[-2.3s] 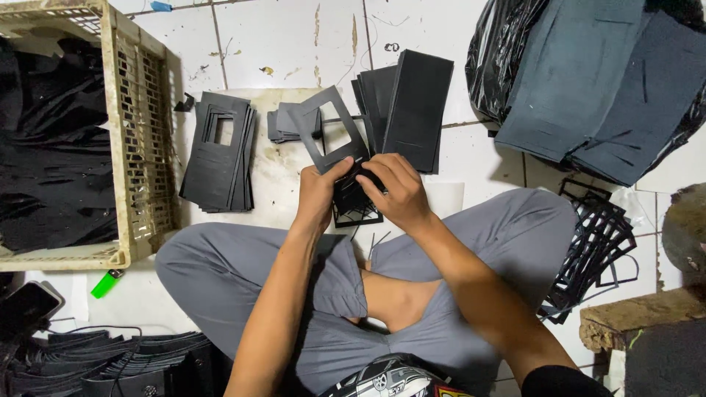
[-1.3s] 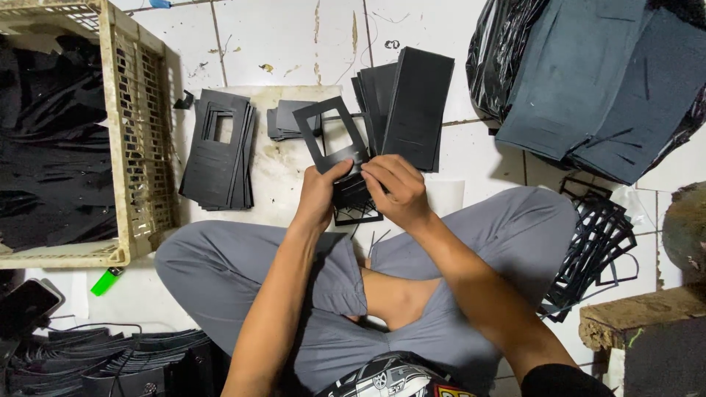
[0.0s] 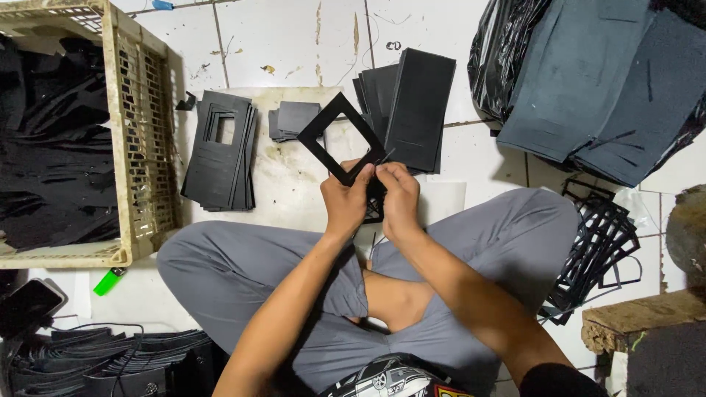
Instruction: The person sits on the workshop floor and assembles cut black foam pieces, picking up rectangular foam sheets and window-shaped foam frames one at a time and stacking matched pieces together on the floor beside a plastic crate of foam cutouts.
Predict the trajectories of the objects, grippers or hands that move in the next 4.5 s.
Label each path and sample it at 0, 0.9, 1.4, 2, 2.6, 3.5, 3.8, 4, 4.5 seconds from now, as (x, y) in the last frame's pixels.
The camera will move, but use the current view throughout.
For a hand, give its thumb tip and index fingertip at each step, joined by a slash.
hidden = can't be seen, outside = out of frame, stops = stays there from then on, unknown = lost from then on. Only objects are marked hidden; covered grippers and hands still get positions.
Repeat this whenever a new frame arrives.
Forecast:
black foam panel with window and slots: (355, 161) (333, 148) (356, 153) (350, 153) (349, 154) (336, 147) (348, 155) stops
left hand: (369, 166)/(372, 164) (343, 155)/(347, 166) (369, 169)/(365, 170) (350, 157)/(360, 165) (354, 158)/(362, 176) (340, 151)/(347, 157) (357, 165)/(354, 166) (362, 167)/(361, 172) (358, 162)/(359, 174)
right hand: (379, 170)/(376, 175) (391, 163)/(393, 169) (382, 168)/(380, 166) (372, 162)/(372, 157) (363, 162)/(372, 164) (405, 160)/(400, 171) (393, 160)/(382, 168) (382, 170)/(382, 164) (379, 159)/(381, 156)

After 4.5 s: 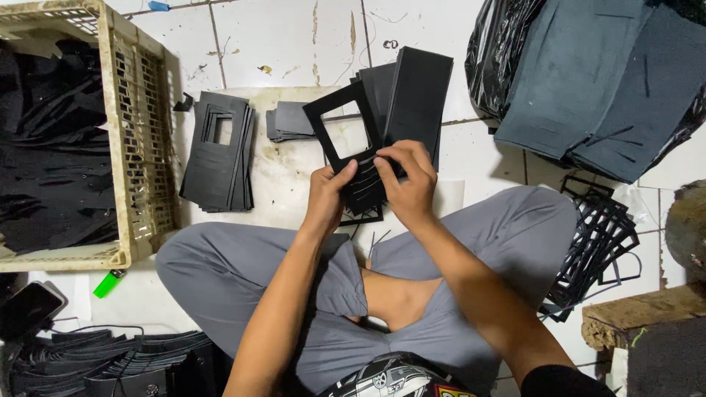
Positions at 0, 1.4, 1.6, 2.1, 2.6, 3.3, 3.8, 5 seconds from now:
black foam panel with window and slots: (351, 153) (339, 150) (341, 153) (330, 141) (299, 128) (328, 141) stops
left hand: (356, 161)/(358, 173) (354, 161)/(344, 154) (354, 159)/(347, 155) (357, 163)/(346, 164) (328, 150)/(318, 149) (356, 164)/(341, 147) (359, 169)/(347, 152) (366, 164)/(359, 162)
right hand: (377, 158)/(378, 155) (369, 175)/(366, 172) (367, 173)/(372, 154) (363, 169)/(367, 172) (364, 177)/(365, 178) (366, 173)/(360, 166) (361, 168)/(359, 168) (367, 158)/(367, 158)

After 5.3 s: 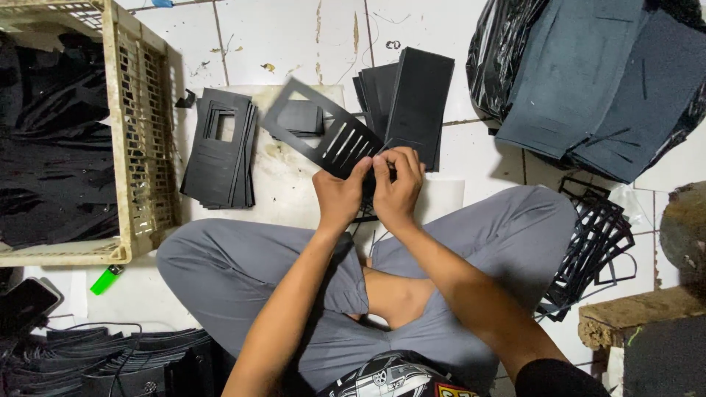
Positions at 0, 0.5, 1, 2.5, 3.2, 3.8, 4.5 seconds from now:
black foam panel with window and slots: (325, 131) (329, 130) (330, 142) (334, 128) (340, 149) (356, 128) (381, 139)
left hand: (368, 162)/(364, 163) (369, 161)/(367, 169) (358, 161)/(359, 168) (374, 161)/(372, 174) (349, 149)/(351, 157) (349, 151)/(356, 143) (356, 160)/(363, 154)
right hand: (376, 153)/(378, 164) (377, 160)/(374, 165) (368, 163)/(371, 171) (382, 164)/(381, 168) (383, 173)/(377, 176) (378, 176)/(381, 152) (399, 144)/(388, 136)

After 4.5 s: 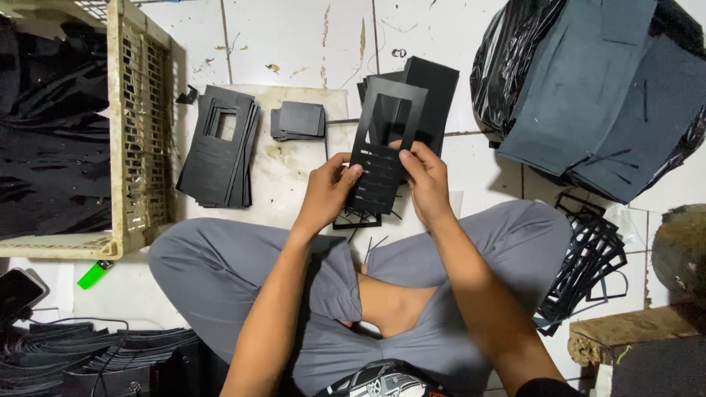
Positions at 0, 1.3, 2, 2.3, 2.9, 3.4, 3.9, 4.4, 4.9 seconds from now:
black foam panel with window and slots: (382, 146) (217, 145) stops
black foam panel with pre-cut window and slots: (429, 105) (429, 105) (429, 105) (422, 118) (377, 168) (360, 186) (360, 197) (369, 208) (372, 243)
small black foam rectangle: hidden hidden hidden hidden hidden hidden (360, 181) (374, 168) (336, 114)
left hand: (357, 167)/(363, 161) (255, 182)/(252, 164) (394, 162)/(397, 141) (395, 159)/(396, 141) (335, 132)/(364, 140) (343, 168)/(349, 170) (341, 162)/(351, 174) (345, 169)/(355, 180) (372, 189)/(369, 193)
right hand: (400, 153)/(390, 145) (367, 171)/(365, 166) (444, 155)/(439, 150) (450, 146)/(462, 141) (391, 201)/(394, 164) (375, 183)/(377, 151) (360, 189)/(367, 144) (389, 165)/(397, 159) (353, 122)/(362, 116)

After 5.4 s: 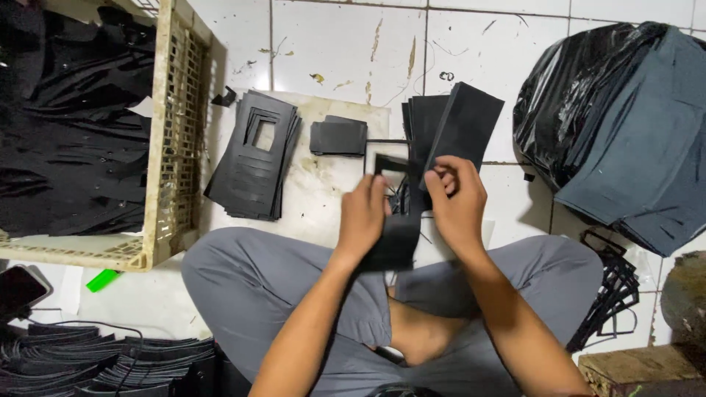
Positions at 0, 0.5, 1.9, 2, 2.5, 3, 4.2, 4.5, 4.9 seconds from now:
black foam panel with pre-cut window and slots: (395, 215) (408, 203) (443, 228) (441, 228) (403, 181) (391, 175) (383, 165) (412, 194) (413, 180)
thin black foam border trim: hidden hidden hidden hidden hidden hidden (387, 239) (395, 211) (395, 211)
left hand: (379, 179)/(389, 187) (386, 175)/(403, 181) (424, 213)/(424, 224) (420, 220)/(413, 240) (398, 181)/(397, 179) (407, 192)/(397, 191) (398, 182)/(387, 177) (425, 212)/(415, 200) (401, 184)/(411, 188)
right hand: (431, 173)/(436, 161) (443, 197)/(438, 175) (480, 179)/(470, 185) (482, 176)/(466, 180) (432, 209)/(426, 191) (425, 220)/(413, 203) (396, 240)/(400, 246) (455, 185)/(433, 179) (438, 198)/(434, 188)

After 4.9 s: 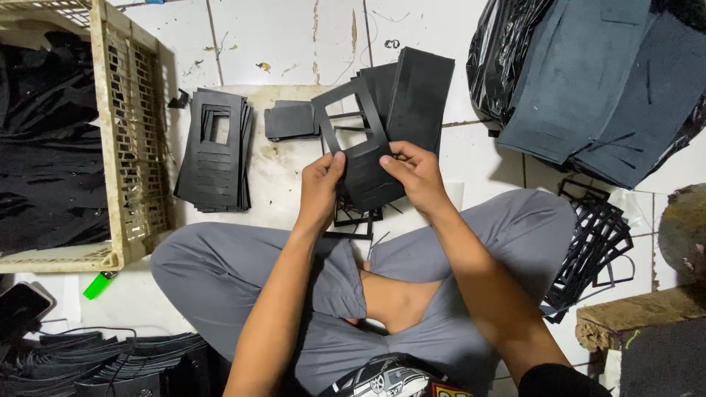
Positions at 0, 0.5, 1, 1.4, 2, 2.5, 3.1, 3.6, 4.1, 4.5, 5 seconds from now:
black foam panel with pre-cut window and slots: (359, 149) (347, 149) (339, 147) (323, 141) (364, 154) (352, 153) (352, 145) (351, 150) (340, 148) (347, 146) (350, 148)
left hand: (343, 153)/(356, 156) (318, 150)/(331, 149) (314, 149)/(326, 146) (298, 141)/(313, 144) (339, 152)/(353, 157) (330, 151)/(335, 176) (339, 151)/(348, 158) (343, 157)/(347, 166) (317, 151)/(323, 154) (320, 150)/(326, 150) (331, 150)/(338, 151)
right hand: (379, 160)/(376, 152) (376, 168)/(375, 148) (370, 163)/(370, 163) (384, 166)/(379, 161) (370, 161)/(373, 143) (406, 142)/(402, 142) (378, 162)/(385, 132) (345, 180)/(365, 146) (421, 141)/(401, 149) (388, 153)/(376, 147) (374, 161)/(371, 157)

